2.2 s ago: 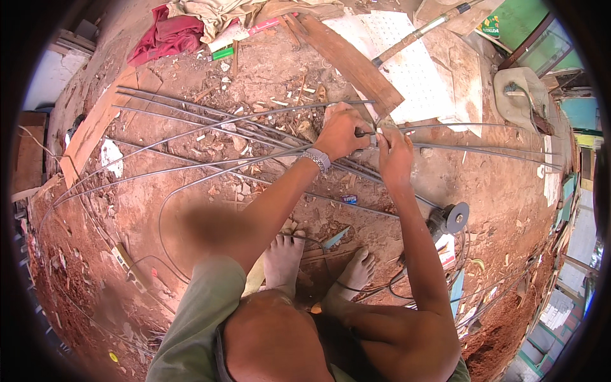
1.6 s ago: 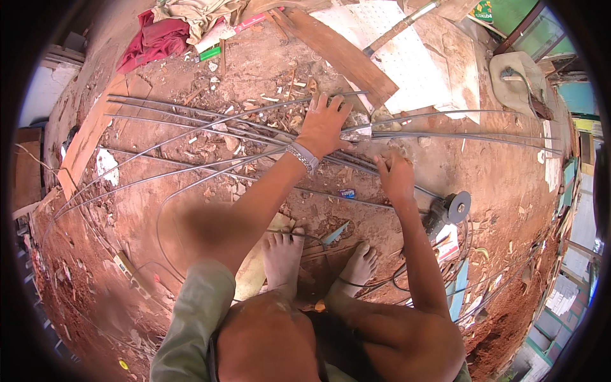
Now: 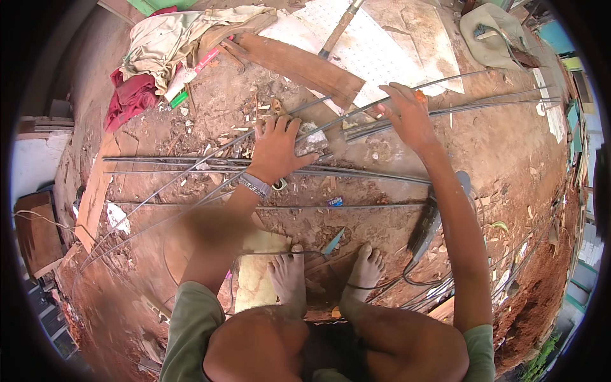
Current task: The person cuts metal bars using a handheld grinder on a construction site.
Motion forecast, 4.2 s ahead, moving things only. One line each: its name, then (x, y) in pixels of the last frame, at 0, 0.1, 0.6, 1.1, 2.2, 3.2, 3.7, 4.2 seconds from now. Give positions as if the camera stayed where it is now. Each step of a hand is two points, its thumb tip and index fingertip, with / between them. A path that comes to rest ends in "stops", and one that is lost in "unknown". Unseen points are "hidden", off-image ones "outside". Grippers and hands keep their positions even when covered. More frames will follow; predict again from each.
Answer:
dark grey angle grinder: (430, 220) (430, 220) (438, 208) (474, 201) (456, 212) (428, 207) (392, 170) (362, 133)
long curved metal bar: (301, 139) (307, 134) (317, 127) (287, 139) stops
left hand: (312, 154)/(298, 122) (318, 150)/(304, 119) (324, 146)/(310, 121) (402, 241)/(399, 216) (403, 257)/(402, 248) (392, 267)/(399, 224) (396, 253)/(392, 212) (297, 191)/(280, 165)
right hand: (387, 107)/(390, 90) (443, 130)/(450, 117) (411, 233)/(426, 233) (442, 224)/(443, 213) (426, 232)/(436, 207) (394, 233)/(399, 217) (362, 221)/(386, 200) (361, 194)/(379, 162)

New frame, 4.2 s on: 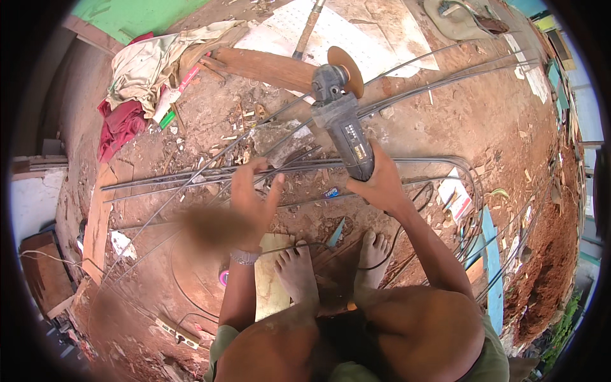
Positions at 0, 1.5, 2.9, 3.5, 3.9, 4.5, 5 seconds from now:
dark grey angle grinder: (343, 119) (319, 131) stops
long curved metal bar: (281, 142) (254, 147) (251, 146) (250, 146) (253, 145) (253, 151) (252, 150)
left hand: (290, 184)/(271, 162) (232, 178)/(227, 178) (229, 179)/(225, 183) (230, 180)/(225, 177) (230, 181)/(225, 174) (232, 180)/(224, 183) (231, 181)/(226, 175)
right hand: (352, 178)/(365, 145) (337, 180)/(347, 154) (335, 183)/(345, 154) (337, 183)/(347, 158) stops

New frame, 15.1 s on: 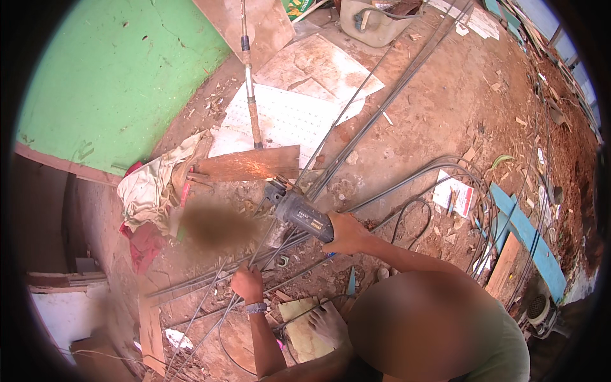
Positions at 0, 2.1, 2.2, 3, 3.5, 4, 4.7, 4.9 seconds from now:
dark grey angle grinder: (300, 211) (384, 178) (385, 176) (366, 215) (369, 217) (421, 168) (422, 160) (420, 158)
long curved metal bar: (269, 230) (271, 215) (271, 215) (271, 215) (271, 215) (271, 215) (271, 241) (270, 244)
left hand: (253, 267)/(249, 268) (285, 275)/(272, 271) (301, 274)/(289, 268) (380, 272)/(365, 262) (373, 278)/(361, 266) (253, 288)/(240, 288) (253, 280)/(247, 284) (254, 278)/(249, 287)
right hand: (327, 246)/(332, 224) (382, 217)/(377, 208) (381, 214)/(375, 208) (370, 228)/(361, 230) (376, 231)/(371, 231) (427, 201)/(439, 186) (434, 191)/(447, 170) (435, 189)/(447, 166)

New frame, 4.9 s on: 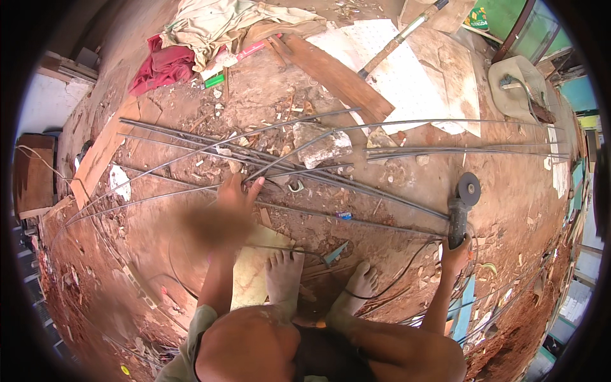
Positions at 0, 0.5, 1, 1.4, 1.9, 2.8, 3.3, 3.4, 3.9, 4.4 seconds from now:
dark grey angle grinder: (461, 210) (463, 216) (462, 212) (462, 213) (459, 227) stops
long curved metal bar: (283, 158) (276, 164) (287, 158) (275, 174) (264, 189) (250, 201) (211, 207) (220, 197) stops
straight metal bar piece: hidden hidden hidden hidden hidden (434, 153) (474, 132) (477, 134) (474, 147) (470, 127)
left hand: (258, 180)/(244, 185) (244, 189)/(234, 196) (239, 193)/(229, 203) (238, 198)/(232, 204) (223, 208)/(220, 222) (208, 216)/(204, 238) (200, 216)/(196, 233) (203, 214)/(199, 229) stops
right hand: (447, 240)/(468, 235) (447, 240)/(466, 235) (447, 241)/(464, 235) (452, 242)/(465, 237) (422, 148)/(419, 128) (389, 167)/(387, 158) (382, 150)/(385, 149) (382, 147)/(385, 143) (388, 155)/(390, 152) (394, 129)/(395, 126)

